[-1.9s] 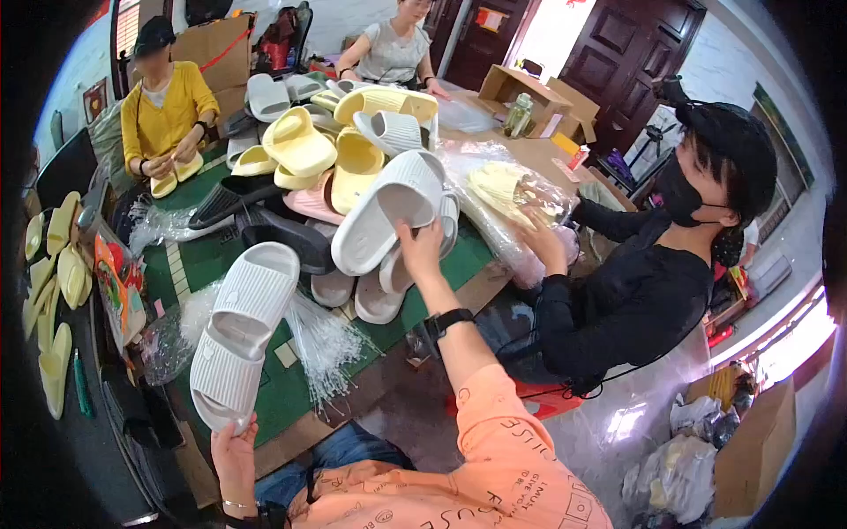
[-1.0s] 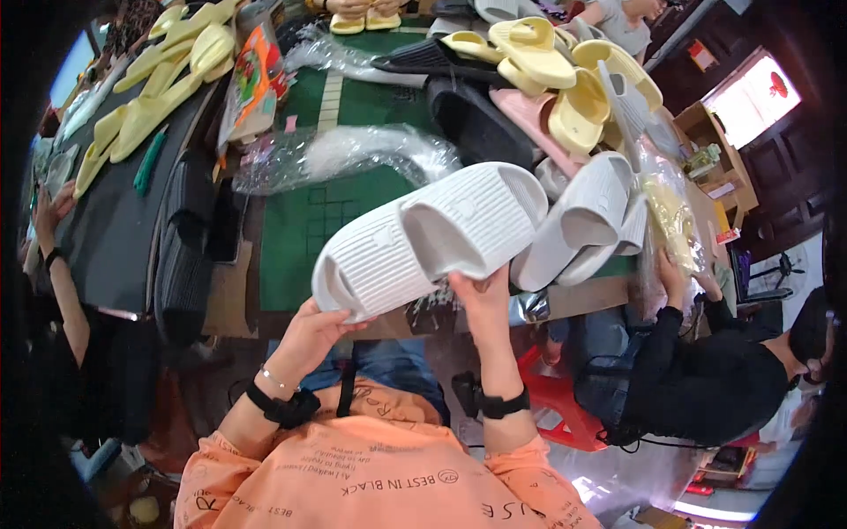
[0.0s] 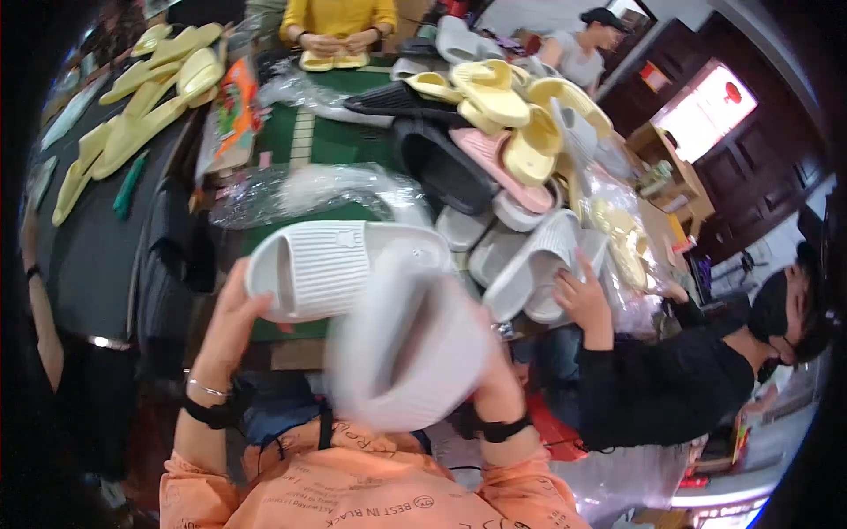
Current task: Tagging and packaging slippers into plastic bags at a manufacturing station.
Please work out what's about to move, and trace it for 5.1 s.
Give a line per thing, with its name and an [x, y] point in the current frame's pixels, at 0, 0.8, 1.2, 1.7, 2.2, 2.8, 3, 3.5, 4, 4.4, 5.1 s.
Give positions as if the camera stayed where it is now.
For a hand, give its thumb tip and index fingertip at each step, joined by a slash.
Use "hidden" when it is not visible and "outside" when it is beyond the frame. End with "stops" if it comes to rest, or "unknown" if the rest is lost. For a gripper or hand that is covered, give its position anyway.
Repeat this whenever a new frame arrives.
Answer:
light grey ribbed slipper: [331, 270] [299, 285] [297, 277] [307, 282] stops
light grey ribbed slipper: [408, 337] [362, 278] [367, 283] stops
thin clear plastic tag loop: hidden hidden hidden hidden hidden [432, 222] [426, 227] [451, 226] [464, 255] [369, 302] [463, 300]
left hand: [269, 298]/[272, 263] [286, 287]/[287, 281] [333, 275]/[307, 254] [336, 279]/[313, 262] [335, 292]/[313, 257] [331, 295]/[312, 262] [328, 295]/[306, 260] [333, 293]/[310, 258] [320, 297]/[301, 259] [363, 313]/[375, 314] [313, 312]/[314, 323]
right hand: [441, 334]/[421, 297] [317, 283]/[326, 242] [476, 302]/[485, 298] [486, 297]/[490, 299] [487, 302]/[491, 299] [434, 226]/[436, 225] [430, 227]/[431, 227] [458, 221]/[455, 224] [480, 247]/[473, 241] [395, 292]/[390, 286] [470, 286]/[466, 285]

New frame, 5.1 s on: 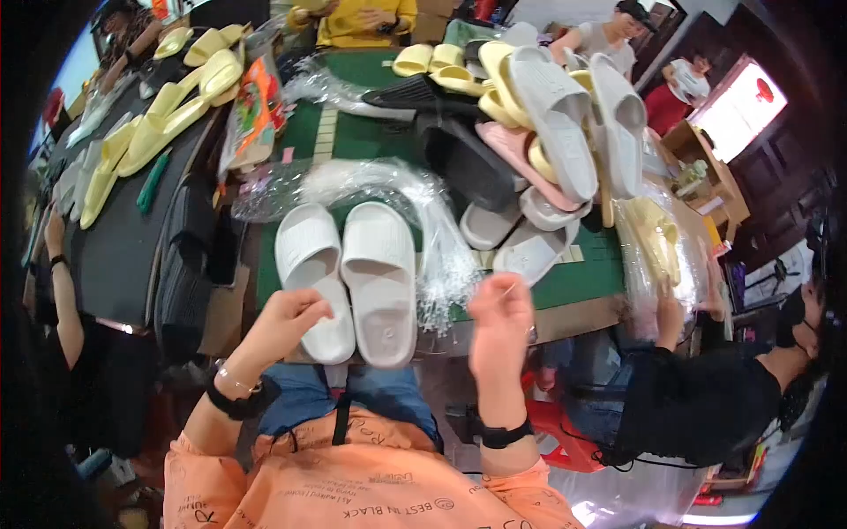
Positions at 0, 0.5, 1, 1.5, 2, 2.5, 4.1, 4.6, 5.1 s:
thin clear plastic tag loop: [476, 304] [306, 275] [318, 244] [301, 249] [343, 272] [344, 247] [347, 203] stops
left hand: [325, 309]/[326, 319] [292, 228]/[294, 232] [314, 218]/[311, 222] [287, 205]/[291, 209] [358, 212]/[358, 213] [359, 218]/[352, 223] [338, 205]/[343, 207] [346, 196]/[349, 195] [342, 197]/[348, 195]
right hand: [484, 290]/[480, 288] [318, 321]/[322, 336] [306, 242]/[294, 246] [321, 289]/[311, 289] [361, 301]/[351, 298] [353, 253]/[351, 261] [352, 200]/[353, 203] [361, 201]/[362, 205] [354, 205]/[354, 210]

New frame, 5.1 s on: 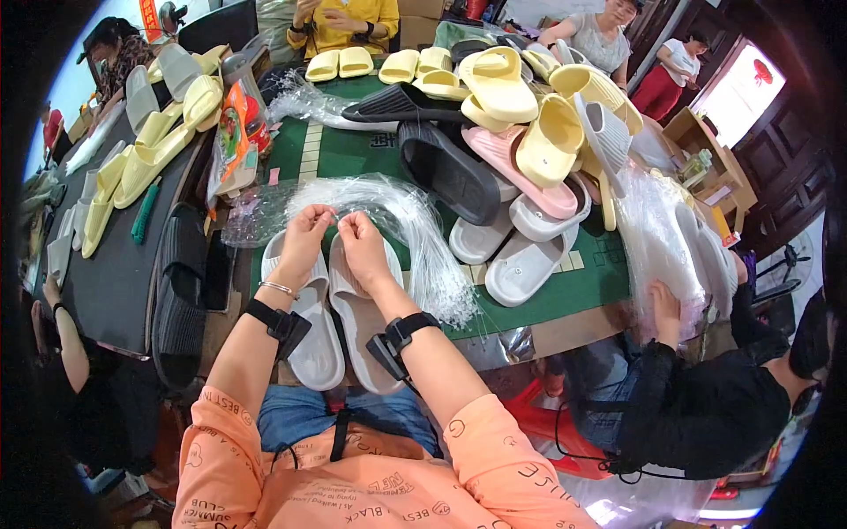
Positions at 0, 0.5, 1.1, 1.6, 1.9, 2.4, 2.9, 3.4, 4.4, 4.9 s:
light grey ribbed slipper: [308, 320] [308, 320] [308, 320] [308, 320] [308, 320] [308, 320] [309, 278] [603, 215] [585, 245] [585, 245]
light grey ribbed slipper: [365, 315] [365, 315] [365, 315] [365, 315] [365, 315] [365, 315] [390, 277] [627, 205] [607, 261] [607, 261]
black ribbed slipper: [179, 324] [179, 324] [179, 324] [179, 324] [179, 324] [179, 324] [179, 324] [179, 324] [220, 314] [309, 334]
black ribbed slipper: [183, 245] [183, 245] [183, 245] [183, 245] [183, 245] [183, 245] [183, 245] [183, 245] [237, 206] [413, 272]
left hand: [329, 215]/[336, 213] [329, 217]/[334, 217] [322, 214]/[323, 221] [314, 219]/[317, 226] [344, 223]/[347, 225] [331, 217]/[337, 213] [259, 225]/[266, 205] [175, 312]/[137, 270] [222, 408]/[179, 321] [264, 353]/[267, 328]
right hand: [342, 223]/[343, 227] [342, 220]/[343, 223] [336, 221]/[336, 226] [325, 221]/[323, 229] [350, 221]/[344, 228] [363, 292]/[368, 294] [327, 326]/[339, 273] [623, 232]/[629, 219] [313, 347]/[332, 294] [396, 320]/[411, 290]

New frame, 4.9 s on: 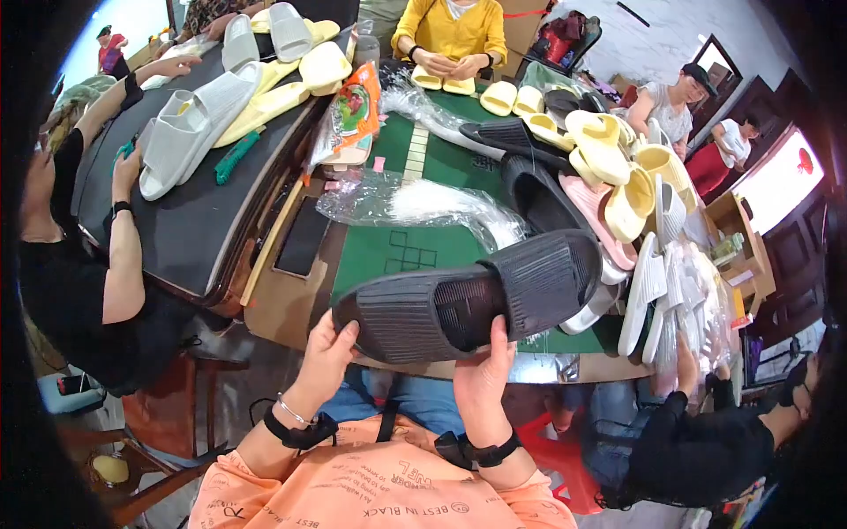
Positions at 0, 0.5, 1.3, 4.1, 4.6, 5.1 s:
black ribbed slipper: [410, 317] [352, 315] [398, 304] stops
black ribbed slipper: [529, 283] [498, 272] [466, 306] stops
thin clear plastic tag loop: hidden hidden hidden [443, 283] [407, 332] [436, 256]
left hand: [359, 327]/[363, 304] [342, 224]/[359, 210] [413, 290]/[402, 293] [385, 201]/[386, 209] [426, 207]/[425, 219] [449, 224]/[449, 228]
right hand: [502, 319]/[511, 299] [518, 273]/[535, 254] [572, 334]/[576, 334] [508, 332]/[504, 324] [443, 354]/[434, 335] [439, 292]/[437, 278]

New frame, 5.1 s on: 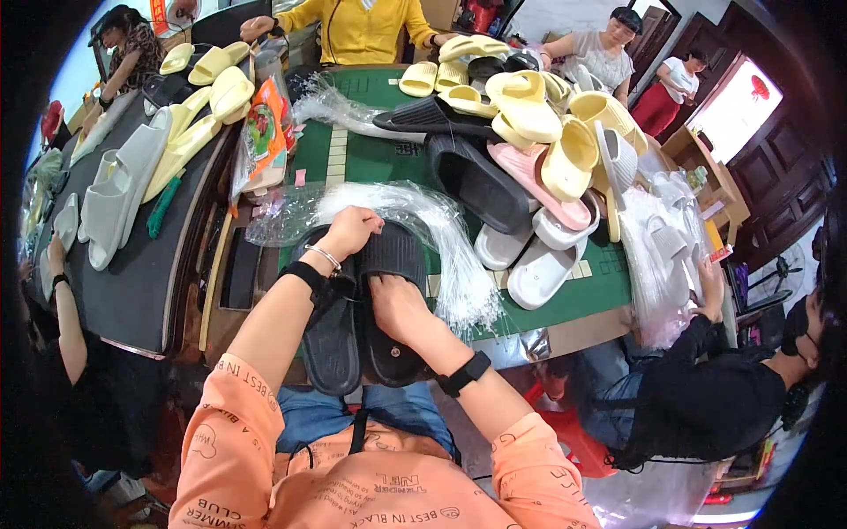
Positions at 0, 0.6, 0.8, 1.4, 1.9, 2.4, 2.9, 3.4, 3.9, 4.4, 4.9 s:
black ribbed slipper: [330, 324] [330, 324] [330, 324] [330, 324] [330, 324] [330, 324] [330, 324] [330, 324] [330, 324] [332, 326] [337, 277]
black ribbed slipper: [394, 294] [394, 294] [394, 294] [394, 294] [394, 294] [394, 294] [394, 294] [394, 294] [394, 294] [394, 295] [421, 259]
thin clear plastic tag loop: [372, 258] [375, 205] [359, 209] [368, 211] [362, 215] [363, 216] [363, 215] [354, 212] [363, 219] [357, 218] hidden
left hand: [379, 222]/[381, 226] [360, 201]/[371, 199] [355, 200]/[366, 195] [369, 218]/[375, 208] [350, 209]/[355, 207] [353, 211]/[359, 209] [356, 214]/[360, 211] [350, 213]/[352, 211] [356, 217]/[358, 220] [348, 213]/[353, 211] [279, 198]/[286, 190]
right hand: [382, 295]/[376, 281] [379, 224]/[381, 217] [358, 214]/[357, 210] [371, 214]/[368, 220] [381, 208]/[373, 215] [372, 215]/[368, 225] [374, 213]/[370, 223] [360, 215]/[357, 221] [364, 216]/[356, 225] [358, 301]/[368, 291] [365, 296]/[377, 269]

